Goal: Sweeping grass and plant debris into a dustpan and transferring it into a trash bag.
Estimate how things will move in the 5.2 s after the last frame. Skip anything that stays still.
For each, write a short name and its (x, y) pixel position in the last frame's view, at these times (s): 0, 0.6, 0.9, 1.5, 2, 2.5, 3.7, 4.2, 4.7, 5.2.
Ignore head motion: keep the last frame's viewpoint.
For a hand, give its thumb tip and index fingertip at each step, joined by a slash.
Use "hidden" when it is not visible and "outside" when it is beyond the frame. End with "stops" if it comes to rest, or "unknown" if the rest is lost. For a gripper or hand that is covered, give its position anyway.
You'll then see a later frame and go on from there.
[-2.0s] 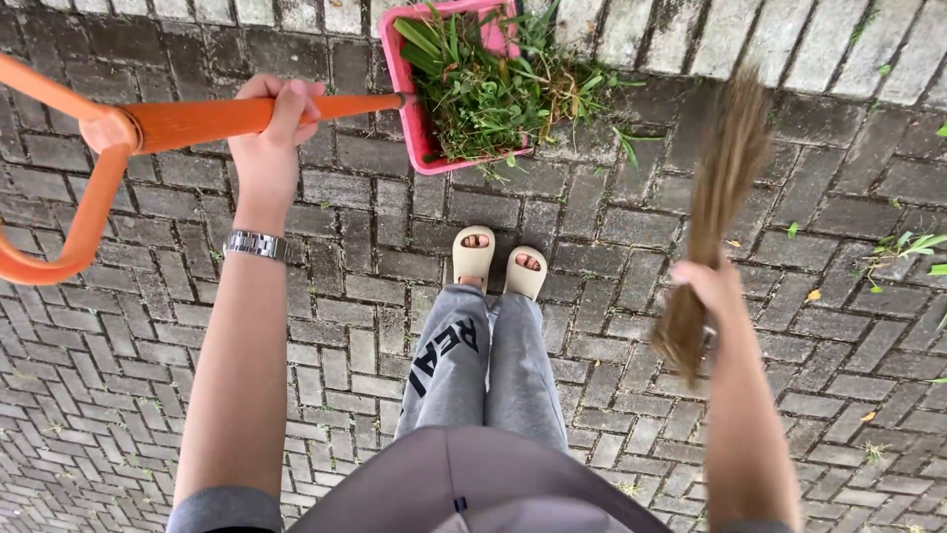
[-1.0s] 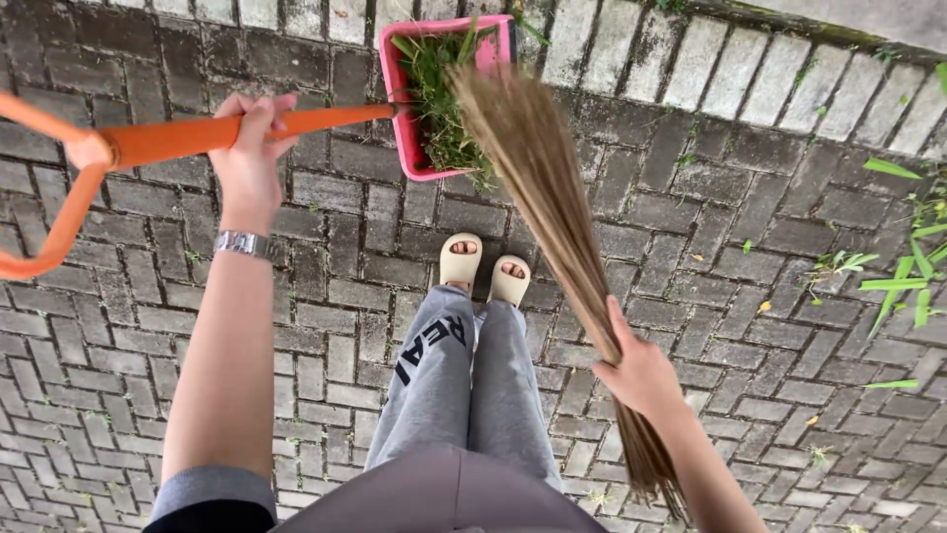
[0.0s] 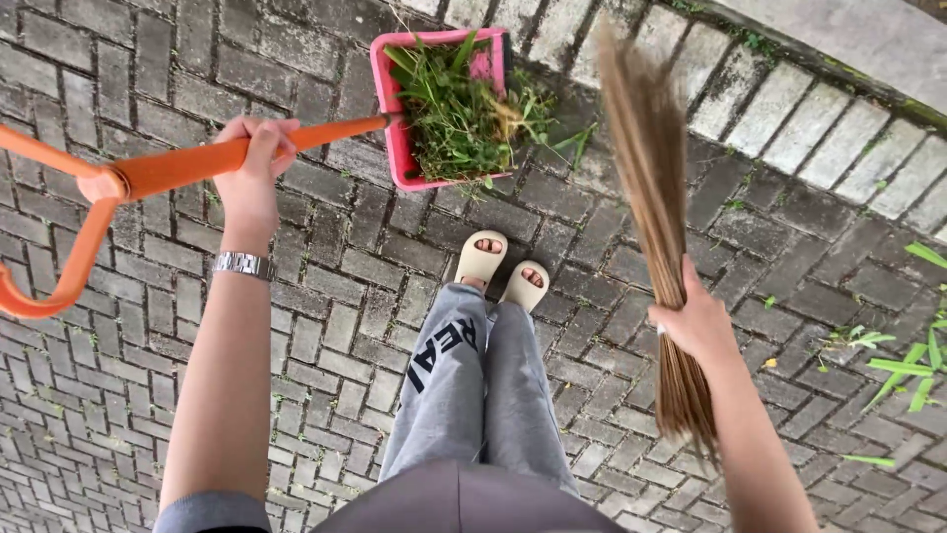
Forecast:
pink dustpan with long orange handle: (400, 118) (404, 138) (380, 141) (342, 150) (354, 150) (360, 80) (337, 51) (323, 55) (282, 76) (233, 80)
brown stick broom: (661, 237) (593, 284) (590, 272) (436, 275) (518, 336) (723, 240) (596, 166) (581, 208) (466, 209) (460, 205)
bunch of green grass and plant debris: (462, 113) (462, 146) (436, 137) (344, 149) (391, 148) (416, 73) (411, 91) stops
left hand: (267, 123)/(268, 142) (276, 108)/(276, 130) (274, 116)/(270, 130) (284, 130)/(284, 146) (277, 126)/(276, 138) (135, 83)/(135, 103) (161, 68)/(163, 89) (145, 76)/(145, 95) (139, 86)/(139, 106) (146, 85)/(157, 103)
right hand: (649, 313)/(687, 257) (577, 367)/(612, 308) (559, 303)/(576, 282) (445, 369)/(472, 316) (508, 421)/(549, 366) (669, 258)/(726, 252) (603, 230)/(629, 166) (590, 286)/(613, 221) (457, 262)/(485, 231) (453, 272)/(499, 221)

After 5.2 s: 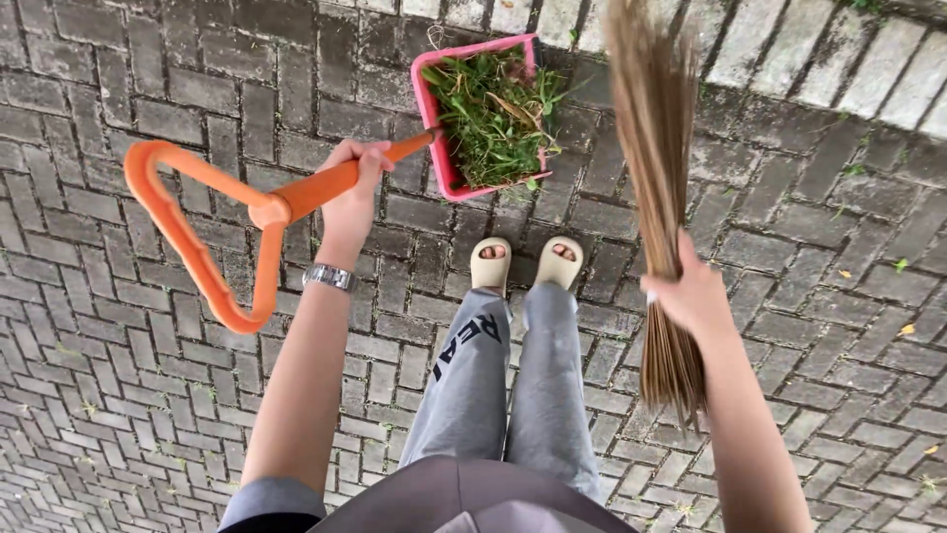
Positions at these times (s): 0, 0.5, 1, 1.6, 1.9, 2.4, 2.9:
pink dustpan with long orange handle: (444, 130) (452, 126) (465, 136) (440, 225) (413, 279) (174, 349) outside
brown stick broom: (661, 215) (583, 248) (760, 217) (686, 226) stops
bunch of green grass and plant debris: (491, 118) (478, 122) (514, 123) (477, 163) (440, 188) (219, 247) outside
left hand: (374, 148)/(378, 163) (369, 146)/(374, 160) (352, 148)/(359, 158) (360, 257)/(381, 263) (350, 343)/(372, 349) (119, 500)/outside outside
right hand: (643, 282)/(680, 225) (590, 320)/(610, 261) (711, 317)/(764, 275) (523, 299)/(545, 246) (424, 277)/(440, 230) (254, 289)/(267, 264) outside

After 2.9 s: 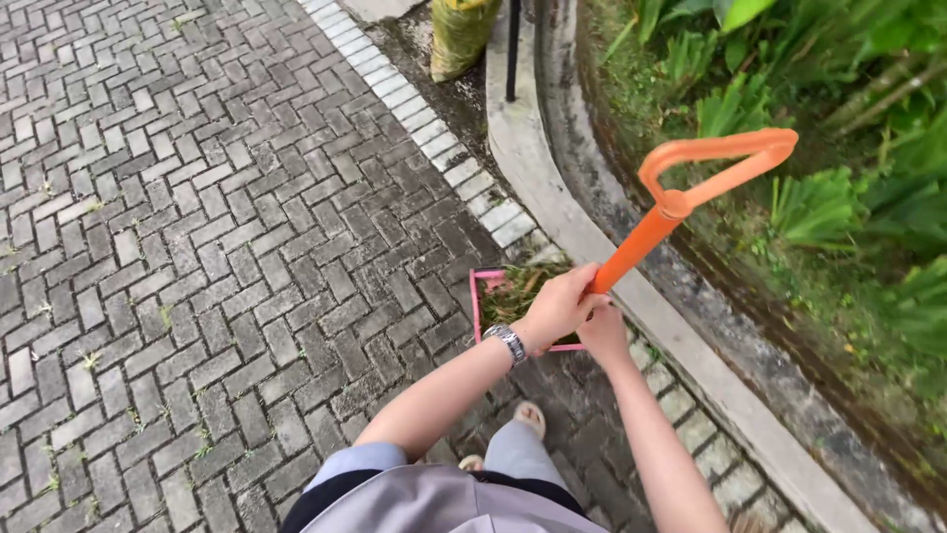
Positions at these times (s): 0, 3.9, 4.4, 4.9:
pink dustpan with long orange handle: (540, 308) hidden outside outside
yellow plastic trash bag: (462, 33) outside outside outside
bunch of green grass and plant debris: (521, 296) hidden outside outside
left hand: (606, 300)/(599, 281) outside outside outside

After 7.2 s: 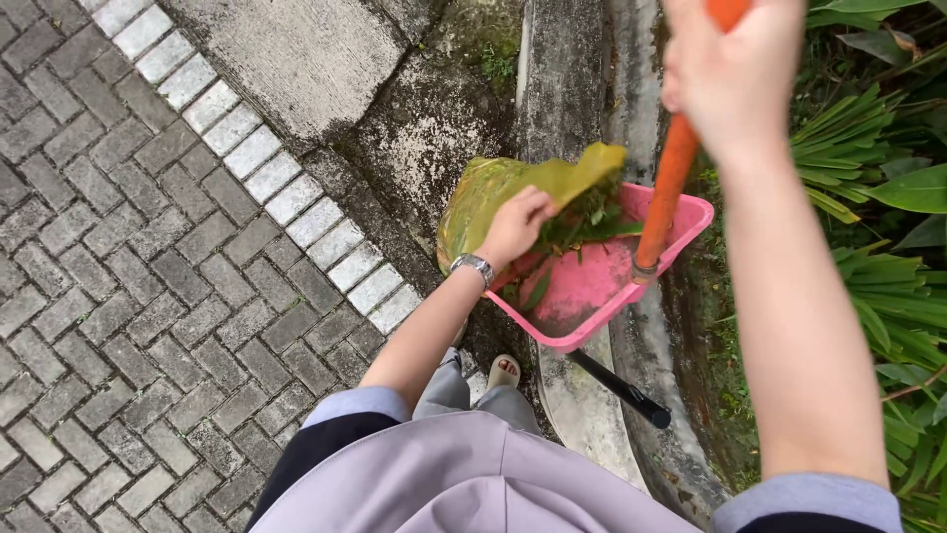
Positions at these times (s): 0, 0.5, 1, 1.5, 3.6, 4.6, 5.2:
pink dustpan with long orange handle: (610, 266) (590, 268) (577, 266) hidden (641, 302) hidden (717, 302)
yellow plastic trash bag: (518, 204) (510, 208) (509, 207) (499, 197) (541, 202) (554, 229) (563, 227)
bunch of green grass and plant debris: (577, 222) (556, 231) (547, 229) hidden (552, 211) (543, 224) (543, 224)
left hand: (545, 206)/(544, 207) (512, 226)/(511, 219) (442, 275)/(427, 277) (463, 262)/(459, 276) (534, 163)/(521, 174) (542, 180)/(568, 162) (559, 187)/(603, 153)
right hand: outside/(679, 29) outside/(639, 30) (664, 15)/(663, 39) unknown

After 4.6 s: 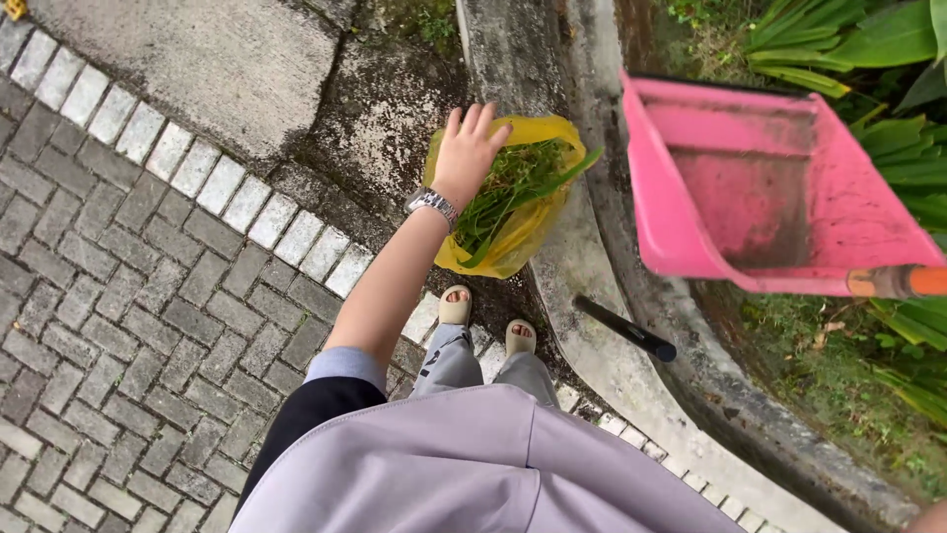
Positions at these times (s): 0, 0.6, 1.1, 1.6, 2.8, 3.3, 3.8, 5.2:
pink dustpan with long orange handle: hidden (699, 227) (660, 228) (673, 241) (672, 285) (766, 335) (849, 531) outside
yellow plastic trash bag: (506, 195) (515, 192) (475, 195) (520, 183) (580, 221) (556, 278) (574, 423) outside
bunch of green grass and plant debris: (511, 190) (511, 190) (484, 198) (512, 181) (567, 212) (567, 241) (571, 326) outside
left hand: (482, 148)/(503, 121) (501, 150)/(537, 102) (516, 234)/(519, 214) (544, 218)/(541, 215) (512, 237)/(517, 251) (472, 286)/(476, 298) (537, 416)/(533, 434) outside

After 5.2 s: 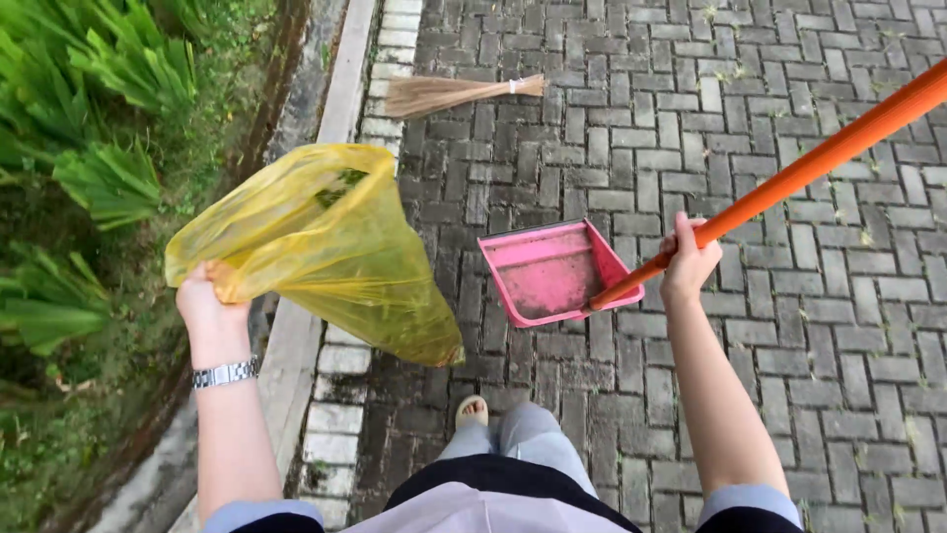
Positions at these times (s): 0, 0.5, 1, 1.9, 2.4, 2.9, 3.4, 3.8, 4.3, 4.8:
pink dustpan with long orange handle: (570, 281) (611, 49) outside outside outside outside outside outside outside outside
yellow plastic trash bag: (326, 244) (388, 83) outside outside outside outside outside outside outside outside
bunch of green grass and plant debris: (340, 188) (427, 53) outside outside outside outside outside outside outside outside
left hand: (199, 254)/(208, 258) (277, 39)/(278, 44) outside outside outside outside outside outside outside outside
right hand: (684, 215)/(685, 230) outside/(712, 10) outside outside outside outside outside outside outside outside

